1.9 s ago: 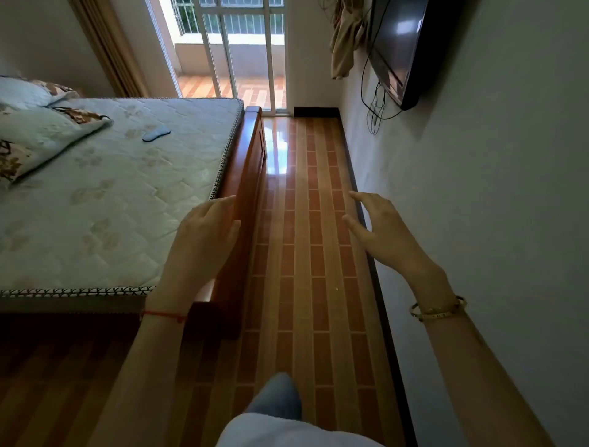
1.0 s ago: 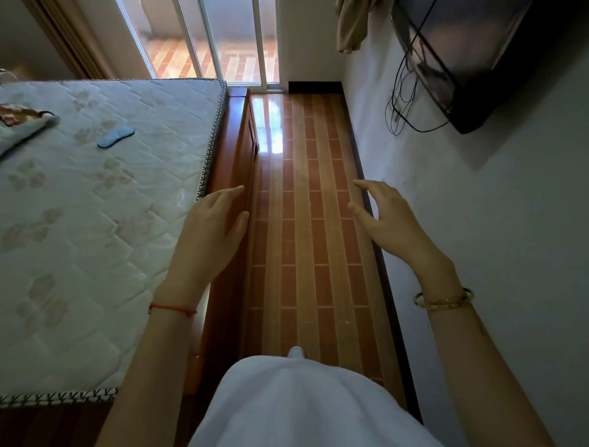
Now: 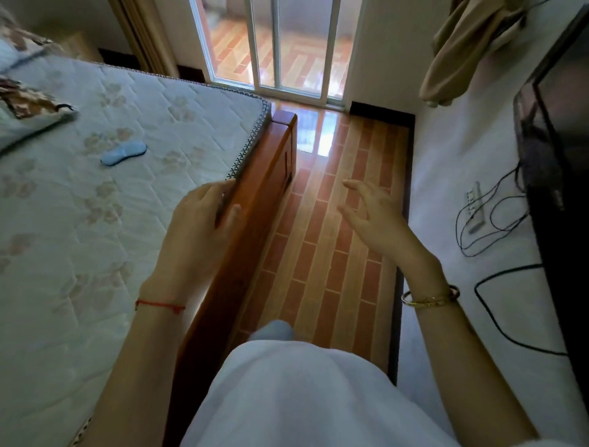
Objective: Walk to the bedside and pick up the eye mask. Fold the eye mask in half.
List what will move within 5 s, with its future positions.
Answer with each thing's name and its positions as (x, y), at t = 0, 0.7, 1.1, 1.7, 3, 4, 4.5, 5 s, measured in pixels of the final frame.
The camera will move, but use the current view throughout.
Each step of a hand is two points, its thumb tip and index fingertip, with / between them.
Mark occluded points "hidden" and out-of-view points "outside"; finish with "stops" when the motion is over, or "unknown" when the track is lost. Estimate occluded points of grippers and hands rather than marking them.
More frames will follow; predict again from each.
light blue eye mask: (123, 152) (123, 152) (123, 152) (123, 152) (123, 152) (121, 150) (141, 146) (165, 176)
left hand: (236, 207)/(233, 180) (219, 93)/(212, 80) (198, 68)/(188, 59) (172, 74)/(156, 71) (120, 106)/(109, 103) (129, 142)/(129, 144) (135, 139)/(136, 138) (162, 179)/(161, 178)
right hand: (338, 201)/(342, 179) (276, 77)/(276, 68) (244, 55)/(240, 48) (200, 54)/(191, 52) (136, 89)/(136, 90) (148, 132)/(146, 133) (155, 129)/(154, 132) (168, 153)/(164, 155)

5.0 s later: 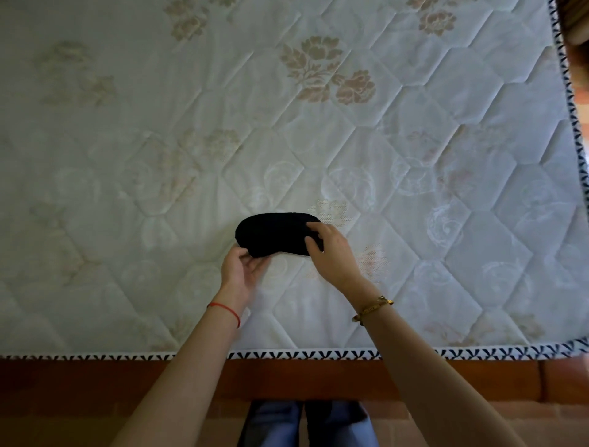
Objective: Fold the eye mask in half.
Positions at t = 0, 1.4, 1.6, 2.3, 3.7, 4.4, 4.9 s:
light blue eye mask: (279, 233) (304, 235) (306, 235) (305, 236) (326, 286) outside outside
left hand: (251, 250)/(259, 241) (281, 252)/(286, 233) (282, 250)/(281, 231) (293, 244)/(282, 210) (304, 319)/(297, 286) outside outside
right hand: (308, 237)/(309, 223) (325, 234)/(324, 235) (326, 235)/(332, 230) (323, 235)/(327, 215) (352, 317)/(346, 292) outside outside

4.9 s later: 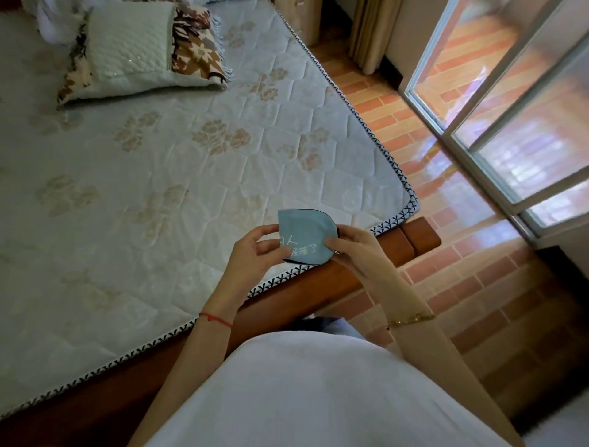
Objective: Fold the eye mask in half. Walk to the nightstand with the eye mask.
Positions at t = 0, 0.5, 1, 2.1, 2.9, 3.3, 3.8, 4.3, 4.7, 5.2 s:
light blue eye mask: (307, 236) (343, 312) (433, 394) outside outside outside outside outside outside (579, 10)
left hand: (293, 249)/(286, 227) (318, 322)/(326, 294) (409, 391)/(421, 361) outside outside outside outside outside outside (579, 14)/(557, 12)
right hand: (323, 240)/(320, 229) (358, 325)/(361, 308) (452, 415)/(454, 403) outside outside outside outside outside outside outside/(581, 6)

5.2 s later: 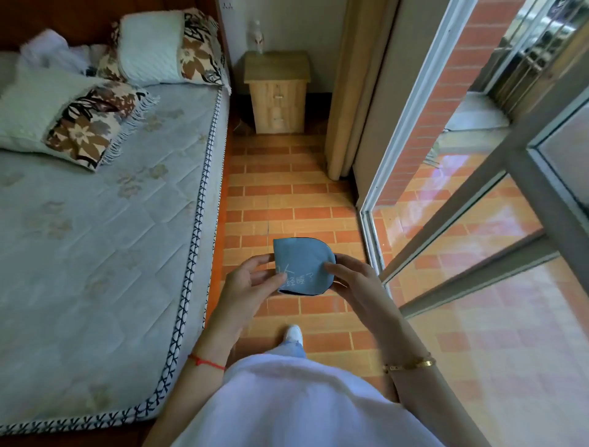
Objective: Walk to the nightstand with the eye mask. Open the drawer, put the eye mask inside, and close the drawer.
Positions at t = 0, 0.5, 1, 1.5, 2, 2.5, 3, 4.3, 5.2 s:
light blue eye mask: (304, 265) (305, 156) (315, 76) (299, 42) (280, 0) outside (287, 18) (285, 99) (286, 97)
left hand: (285, 276)/(276, 256) (292, 158)/(283, 150) (307, 79)/(295, 78) (292, 42)/(282, 46) (272, 1)/(267, 1) outside (281, 20)/(279, 17) (279, 97)/(278, 96) (276, 95)/(279, 96)
right hand: (324, 265)/(316, 258) (320, 157)/(315, 155) (330, 70)/(325, 72) (310, 38)/(306, 38) outside outside (294, 18)/(293, 14) (291, 97)/(289, 99) (292, 95)/(290, 97)

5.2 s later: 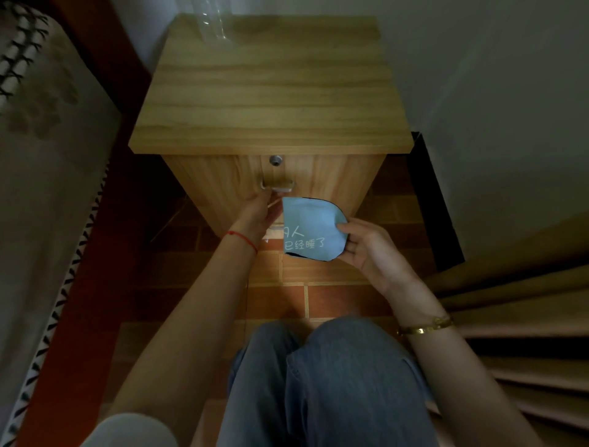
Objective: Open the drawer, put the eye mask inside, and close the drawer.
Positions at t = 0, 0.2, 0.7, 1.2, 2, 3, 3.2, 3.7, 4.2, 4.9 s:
light blue eye mask: (314, 228) (315, 232) (307, 261) (295, 274) (279, 200) (281, 217) (281, 211) (282, 208) (282, 206) (281, 211)
wooden nightstand drawer with lock: (276, 181) (277, 187) (277, 231) (274, 259) (278, 264) stops
left hand: (274, 189)/(283, 190) (276, 197)/(286, 200) (269, 249)/(279, 249) (272, 278)/(275, 276) (260, 203)/(257, 195) (265, 221)/(264, 217) (268, 216)/(263, 210) (265, 220)/(260, 205) (267, 218)/(260, 200) (240, 214)/(237, 196)
right hand: (337, 227)/(328, 224) (339, 231)/(329, 227) (334, 260)/(321, 254) (320, 274)/(312, 265) (302, 196)/(298, 190) (296, 217)/(303, 207) (295, 212)/(303, 203) (299, 206)/(303, 202) (299, 206)/(304, 205) (313, 200)/(313, 202)

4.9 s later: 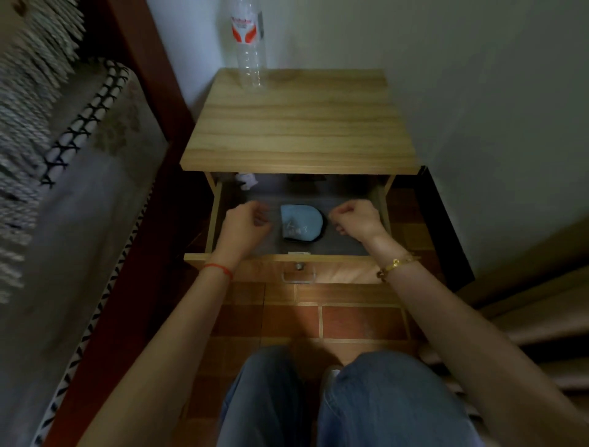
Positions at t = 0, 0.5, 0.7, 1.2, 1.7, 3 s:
wooden nightstand drawer with lock: (299, 270) (299, 270) (299, 270) (299, 269) (301, 261) (299, 199)
left hand: (267, 224)/(265, 209) (276, 282)/(277, 275) (274, 286)/(274, 273) (268, 269)/(274, 273) (270, 256)/(274, 264) (275, 203)/(279, 193)
right hand: (331, 214)/(331, 216) (327, 273)/(325, 273) (325, 277)/(323, 271) (331, 267)/(325, 267) (337, 254)/(330, 254) (325, 202)/(324, 189)

